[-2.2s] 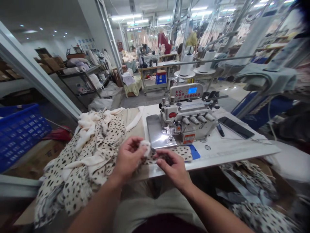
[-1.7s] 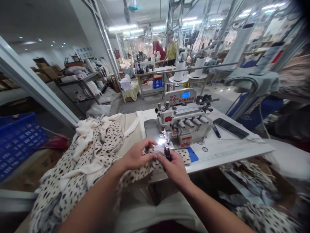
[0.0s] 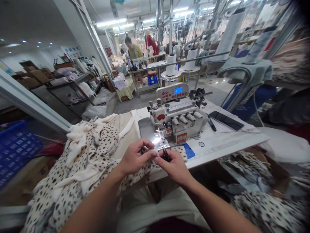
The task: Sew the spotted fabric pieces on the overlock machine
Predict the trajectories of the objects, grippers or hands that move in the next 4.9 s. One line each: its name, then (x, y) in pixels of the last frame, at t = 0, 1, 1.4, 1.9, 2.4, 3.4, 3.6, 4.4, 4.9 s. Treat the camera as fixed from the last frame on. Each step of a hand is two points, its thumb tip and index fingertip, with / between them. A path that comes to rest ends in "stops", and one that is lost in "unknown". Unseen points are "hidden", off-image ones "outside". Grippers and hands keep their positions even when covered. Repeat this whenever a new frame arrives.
black thread snips: (166, 155) (172, 156) (170, 154) (173, 150) (180, 146) (168, 143) (168, 142) (172, 144) (174, 155)
long spotted fabric strip: (148, 165) (157, 160) (159, 160) (164, 151) (166, 149) (166, 149) (167, 149) (166, 147) (162, 154)
left hand: (155, 153)/(153, 148) (162, 148)/(160, 153) (162, 149)/(161, 155) (162, 145)/(163, 145) (164, 154)/(167, 147) (163, 152)/(166, 145) (163, 152)/(166, 144) (164, 154)/(164, 142) (153, 138)/(155, 135)
right hand: (155, 158)/(158, 160) (162, 157)/(164, 158) (164, 157)/(167, 161) (165, 149)/(166, 157) (175, 146)/(172, 152) (172, 142)/(176, 147) (172, 141)/(174, 147) (175, 143)/(178, 150) (178, 157)/(178, 161)

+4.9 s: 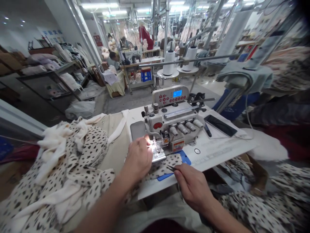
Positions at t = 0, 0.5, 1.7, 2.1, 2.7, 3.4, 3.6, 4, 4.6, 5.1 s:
black thread snips: (171, 168) (163, 172) (189, 179) (192, 227) (166, 172) (169, 179) (165, 175) (164, 173) (172, 166) (173, 166)
long spotted fabric strip: (157, 168) (142, 163) (146, 168) (153, 170) (156, 183) (152, 169) (150, 175) (153, 178) (160, 172) (156, 154)
left hand: (148, 149)/(149, 145) (139, 162)/(134, 155) (118, 150)/(120, 140) (140, 131)/(139, 125) (150, 176)/(155, 169) (133, 138)/(138, 140) (137, 158)/(142, 157) (146, 168)/(149, 160) (160, 172)/(160, 158) (162, 175)/(166, 164)
right hand: (176, 173)/(175, 176) (157, 172)/(155, 173) (178, 182)/(180, 186) outside/(185, 229) (155, 177)/(155, 171) (160, 197)/(161, 183) (159, 190)/(154, 178) (154, 181)/(155, 178) (163, 169)/(159, 167) (164, 167)/(159, 167)

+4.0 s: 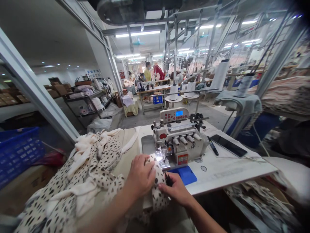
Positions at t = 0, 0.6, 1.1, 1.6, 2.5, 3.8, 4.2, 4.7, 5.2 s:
black thread snips: (169, 180) (176, 175) (177, 174) (177, 174) (178, 174) (175, 176) (176, 176) (173, 176) (172, 175)
long spotted fabric strip: (158, 181) (165, 178) (162, 161) (159, 156) (158, 155) (162, 181) (161, 179) (162, 171) (160, 160)
left hand: (152, 170)/(156, 165) (164, 176)/(165, 164) (166, 178)/(170, 170) (168, 178)/(171, 170) (169, 177)/(172, 169) (161, 166)/(165, 162) (160, 160)/(161, 157) (160, 167)/(163, 164) (161, 170)/(163, 171)
right hand: (159, 185)/(160, 185) (167, 175)/(165, 176) (169, 173)/(164, 175) (169, 172)/(165, 176) (170, 171)/(167, 176) (164, 175)/(162, 175) (163, 174)/(162, 176) (162, 174)/(160, 175) (162, 173)/(161, 179)

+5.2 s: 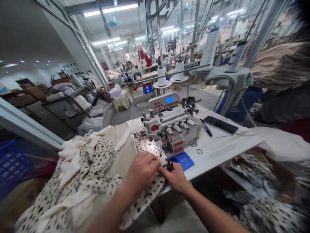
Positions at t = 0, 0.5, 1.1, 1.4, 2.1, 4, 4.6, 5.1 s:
long spotted fabric strip: (155, 154) (155, 153) (154, 151) (154, 152) (160, 171) (154, 162) (156, 165) (151, 156)
left hand: (157, 164)/(159, 165) (159, 164)/(160, 163) (160, 163)/(161, 162) (157, 163)/(160, 159) (162, 222)/(162, 221) (154, 180)/(145, 178) (171, 193)/(164, 179) (164, 182)/(169, 178)
right hand: (158, 167)/(159, 172) (159, 167)/(160, 170) (162, 167)/(162, 166) (160, 168)/(161, 168) (162, 168)/(164, 169) (164, 167)/(162, 167) (167, 170)/(167, 168) (165, 165)/(164, 169)

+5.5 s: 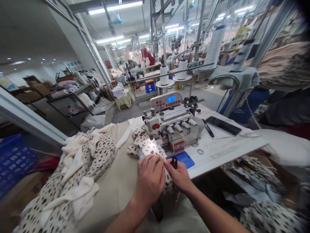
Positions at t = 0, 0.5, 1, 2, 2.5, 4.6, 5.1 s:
long spotted fabric strip: (151, 149) (151, 147) (151, 146) (140, 130) (137, 134) outside outside
left hand: (161, 168)/(165, 159) (164, 167)/(167, 160) (163, 167)/(168, 160) (155, 150)/(155, 149) (144, 151)/(144, 145) unknown
right hand: (165, 162)/(164, 166) (166, 161)/(164, 166) (166, 160)/(165, 167) (165, 159)/(163, 166) (168, 159)/(169, 161) (116, 188)/(114, 184) unknown

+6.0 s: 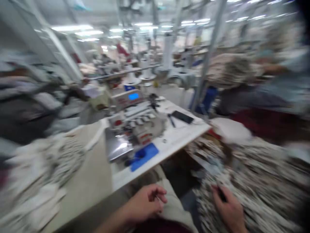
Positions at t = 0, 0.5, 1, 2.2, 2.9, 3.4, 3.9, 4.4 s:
black thread snips: (220, 194) (121, 177) (121, 172) hidden hidden hidden hidden (103, 166)
curved spotted fabric piece: hidden (70, 155) (72, 157) (88, 182) (93, 176) (93, 176) (92, 179) (89, 168)
spotted fabric piece: hidden hidden hidden outside (34, 203) (21, 212) outside (80, 181)
left hand: (161, 206)/(164, 194) (72, 162)/(70, 162) (66, 153)/(73, 149) outside outside/(12, 190) (72, 207)/(72, 201) outside/(3, 196) (84, 180)/(84, 184)
right hand: (213, 190)/(213, 187) (121, 176)/(114, 177) (118, 175)/(114, 175) (103, 190)/(106, 180) (106, 186)/(104, 180) (108, 187)/(106, 185) (64, 215)/(61, 219) (88, 174)/(95, 174)

